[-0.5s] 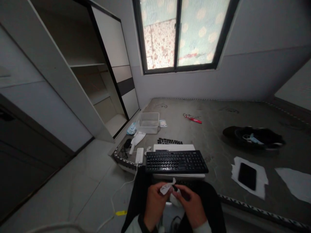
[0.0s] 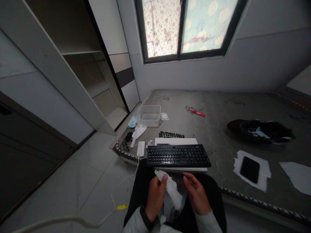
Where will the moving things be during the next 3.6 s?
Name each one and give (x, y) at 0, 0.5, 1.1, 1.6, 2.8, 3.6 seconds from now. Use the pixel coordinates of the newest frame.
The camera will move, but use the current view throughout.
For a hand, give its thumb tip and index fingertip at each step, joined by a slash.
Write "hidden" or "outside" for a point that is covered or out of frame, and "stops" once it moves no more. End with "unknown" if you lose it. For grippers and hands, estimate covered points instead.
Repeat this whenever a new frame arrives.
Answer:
white cleaning wipe: (170, 188) (162, 182) (157, 170) (145, 157) (146, 151) (146, 153)
black keycap: (183, 175) (177, 174) (164, 169) (151, 161) hidden hidden
left hand: (166, 175)/(168, 180) (165, 173)/(167, 174) (163, 170)/(163, 171) (148, 156)/(149, 157) (148, 151)/(148, 152) (148, 151)/(149, 154)
right hand: (184, 178)/(183, 174) (180, 176)/(176, 171) (164, 171)/(164, 172) (154, 163)/(152, 162) (152, 159)/(151, 157) (151, 152)/(152, 154)

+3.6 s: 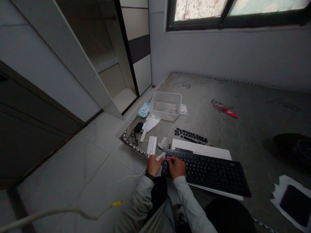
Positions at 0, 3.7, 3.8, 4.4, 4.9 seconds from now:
white cleaning wipe: (161, 157) outside outside outside outside
left hand: (165, 157)/(164, 159) outside outside outside outside

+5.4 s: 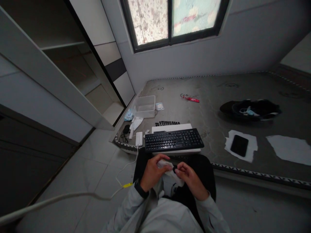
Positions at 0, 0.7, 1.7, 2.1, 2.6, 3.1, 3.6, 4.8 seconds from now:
white cleaning wipe: (170, 173) (179, 178) (174, 165) (174, 170) (172, 169) (176, 170) (171, 170) (173, 172)
left hand: (172, 168)/(170, 160) (174, 167)/(171, 169) (173, 168)/(177, 167) (176, 170)/(174, 163) (171, 168)/(169, 166) (172, 168)/(168, 165) (172, 169)/(172, 168) (173, 167)/(174, 164)
right hand: (175, 169)/(178, 172) (178, 169)/(176, 164) (175, 170)/(176, 167) (174, 171)/(175, 166) (172, 174)/(173, 163) (184, 166)/(179, 162) (171, 174)/(171, 164) (174, 168)/(171, 163)

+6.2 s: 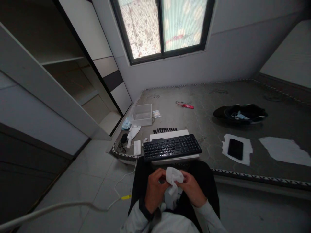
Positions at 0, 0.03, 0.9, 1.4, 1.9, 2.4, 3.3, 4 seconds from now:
white cleaning wipe: (173, 179) (173, 178) (170, 184) (172, 183) (174, 188) (175, 190) (168, 186) (171, 188)
black keycap: hidden hidden hidden hidden (174, 176) (173, 176) (172, 175) (171, 170)
left hand: (170, 179)/(172, 181) (170, 180)/(172, 181) (176, 181)/(174, 178) (174, 178)/(170, 179) (174, 179)/(172, 175) (176, 180)/(170, 177) (171, 175)/(170, 173) (174, 180)/(173, 172)
right hand: (171, 183)/(173, 178) (171, 183)/(173, 178) (173, 179)/(171, 174) (171, 181)/(168, 179) (175, 178)/(173, 178) (176, 182)/(171, 177) (172, 178)/(171, 171) (172, 174)/(173, 170)

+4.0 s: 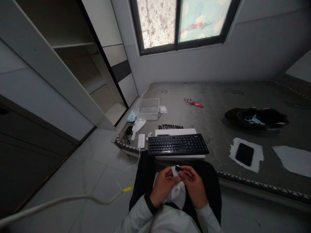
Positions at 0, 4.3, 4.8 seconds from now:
white cleaning wipe: (177, 186) (147, 156) (146, 156)
left hand: (181, 179)/(180, 171) (149, 147)/(151, 149) unknown
right hand: (179, 173)/(180, 169) (151, 146)/(152, 147) (151, 146)/(152, 147)

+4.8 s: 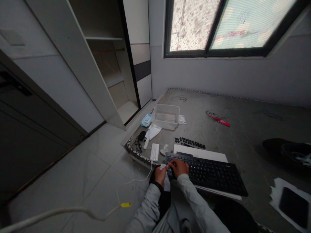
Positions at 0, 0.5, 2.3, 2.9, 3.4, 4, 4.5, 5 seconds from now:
white cleaning wipe: (164, 176) (163, 177) hidden (200, 196) outside outside outside (224, 231)
black keycap: hidden hidden (188, 141) (231, 218) (227, 222) hidden hidden hidden
right hand: (170, 164)/(170, 165) (172, 162)/(172, 163) (188, 140)/(188, 142) (236, 223)/(228, 215) (235, 230)/(225, 219) outside outside/(218, 217) outside

